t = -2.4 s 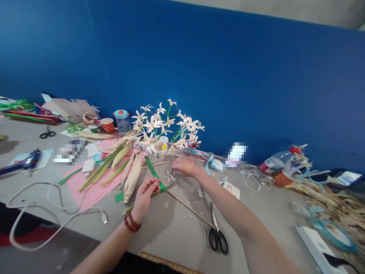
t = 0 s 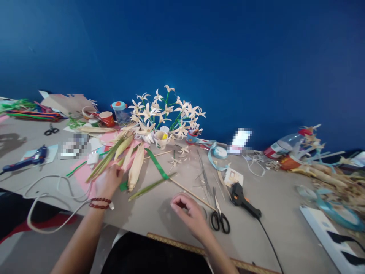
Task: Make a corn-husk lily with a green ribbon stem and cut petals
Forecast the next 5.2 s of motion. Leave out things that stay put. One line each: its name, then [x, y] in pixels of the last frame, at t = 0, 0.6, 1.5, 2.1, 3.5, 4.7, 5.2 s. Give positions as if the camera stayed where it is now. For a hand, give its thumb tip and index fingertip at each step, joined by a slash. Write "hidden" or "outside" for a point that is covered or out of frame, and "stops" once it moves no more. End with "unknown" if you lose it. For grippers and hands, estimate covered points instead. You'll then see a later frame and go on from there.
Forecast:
thin wooden stick: [192, 195] [192, 195] [192, 195] [192, 195] [192, 195] [188, 185] [184, 193]
pale corn husk strip: [128, 158] [174, 184] [173, 192] [169, 191] [191, 189] [190, 193] [196, 190]
left hand: [122, 170]/[120, 173] [166, 207]/[166, 205] [170, 200]/[168, 205] [143, 198]/[141, 202] [177, 199]/[175, 204] [180, 197]/[180, 206] [178, 198]/[178, 205]
right hand: [173, 205]/[174, 209] [171, 195]/[173, 200] [175, 202]/[178, 205] [200, 192]/[200, 194] [192, 191]/[190, 196] [185, 196]/[186, 206] [182, 197]/[180, 213]

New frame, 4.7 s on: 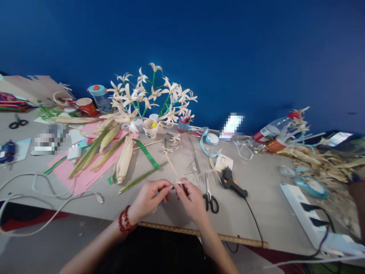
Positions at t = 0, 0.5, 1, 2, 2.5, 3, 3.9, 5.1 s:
thin wooden stick: [176, 177] [172, 185] [171, 189] [168, 190] [181, 197] [167, 190] [187, 197] [180, 199]
pale corn husk strip: [181, 182] [188, 178] [185, 182] [179, 184] [170, 191] [174, 182] [168, 190] [167, 192]
left hand: [171, 187]/[172, 195] [169, 187]/[169, 194] [168, 190]/[168, 196] [164, 191]/[165, 197] [157, 188]/[157, 195] [162, 191]/[164, 195] [147, 187]/[147, 192] [152, 188]/[153, 194]
right hand: [176, 185]/[178, 195] [173, 187]/[172, 202] [172, 189]/[174, 207] [169, 191]/[170, 207] [183, 188]/[186, 210] [167, 192]/[168, 207] [189, 191]/[195, 212] [181, 193]/[185, 214]

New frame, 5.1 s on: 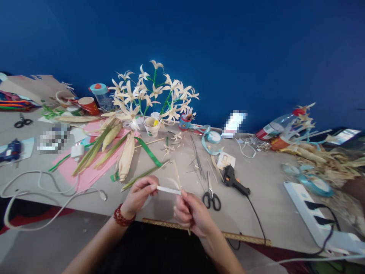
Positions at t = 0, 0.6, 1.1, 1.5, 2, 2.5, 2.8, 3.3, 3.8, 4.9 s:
thin wooden stick: [182, 196] [210, 194] [171, 186] [173, 186] [171, 187] [176, 197] [172, 187] [170, 194] [184, 198] [188, 179]
pale corn husk strip: [169, 190] [155, 177] [176, 184] [182, 182] [180, 180] [172, 192] [176, 180] [173, 185] [168, 195] [176, 178]
left hand: [154, 185]/[155, 191] [142, 179]/[143, 181] [163, 188]/[166, 190] [167, 188]/[168, 190] [169, 190]/[169, 191] [167, 191]/[168, 195] [167, 190]/[168, 192] [165, 195]/[165, 199] [150, 192]/[149, 196] [169, 187]/[168, 187]
right hand: [183, 190]/[187, 211] [218, 188]/[217, 208] [171, 191]/[171, 201] [173, 188]/[174, 203] [172, 189]/[173, 204] [177, 188]/[182, 208] [173, 190]/[176, 207] [171, 193]/[177, 209] [186, 193]/[193, 212] [177, 186]/[176, 187]

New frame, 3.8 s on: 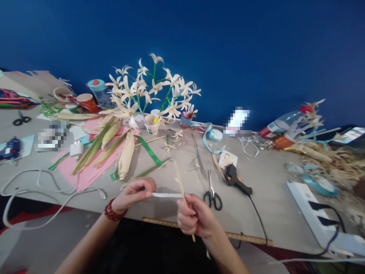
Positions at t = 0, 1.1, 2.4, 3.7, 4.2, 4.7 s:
black-handled scissors: [212, 193] [212, 193] [217, 191] [180, 191] [191, 183] [190, 181]
thin wooden stick: [184, 199] [189, 179] stops
pale corn husk strip: [168, 196] [176, 178] [164, 168] [165, 168] [170, 175] [171, 188]
left hand: [150, 192]/[149, 196] [169, 187]/[169, 187] [166, 177]/[165, 177] [168, 176]/[166, 177] [173, 185]/[171, 186] [170, 188]/[170, 191]
right hand: [187, 194]/[194, 213] [177, 187]/[177, 187] [212, 201]/[213, 195] [173, 199]/[178, 199] [176, 190]/[184, 186] [179, 188]/[187, 184]

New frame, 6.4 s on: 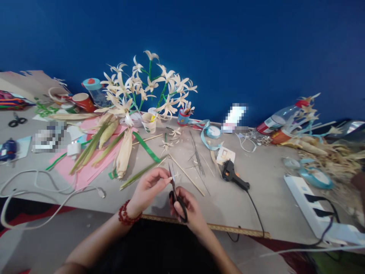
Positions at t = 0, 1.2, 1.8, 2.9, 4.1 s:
black-handled scissors: [175, 193] [194, 181] [180, 188] [176, 198] [178, 195]
pale corn husk strip: [172, 178] [175, 183] [168, 172] [170, 175] [167, 179]
right hand: [175, 203]/[176, 202] [181, 188]/[186, 184] [171, 195]/[179, 194] [175, 208]/[179, 207] [176, 202]/[182, 207]

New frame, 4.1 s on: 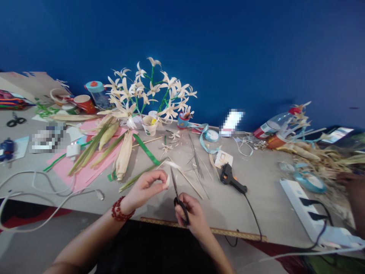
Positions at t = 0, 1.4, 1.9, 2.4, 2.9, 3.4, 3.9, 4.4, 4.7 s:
black-handled scissors: [177, 198] [191, 181] [180, 192] [177, 197] [177, 197] [176, 197] [176, 197] [180, 193] [190, 179]
pale corn husk strip: [168, 181] [172, 179] [168, 176] [169, 177] [169, 177] [169, 177] [168, 179] [167, 181] [174, 190]
left hand: [167, 184]/[165, 188] [171, 180]/[171, 178] [167, 178]/[166, 183] [167, 178]/[165, 184] [168, 179]/[166, 185] [168, 178]/[166, 185] [167, 178]/[166, 185] [167, 179]/[164, 187] [173, 192]/[169, 195]
right hand: [176, 204]/[182, 209] [176, 185]/[182, 180] [174, 201]/[182, 198] [174, 208]/[180, 204] [173, 208]/[179, 205] [172, 208]/[181, 206] [173, 206]/[181, 206] [175, 201]/[184, 202] [176, 191]/[182, 183]

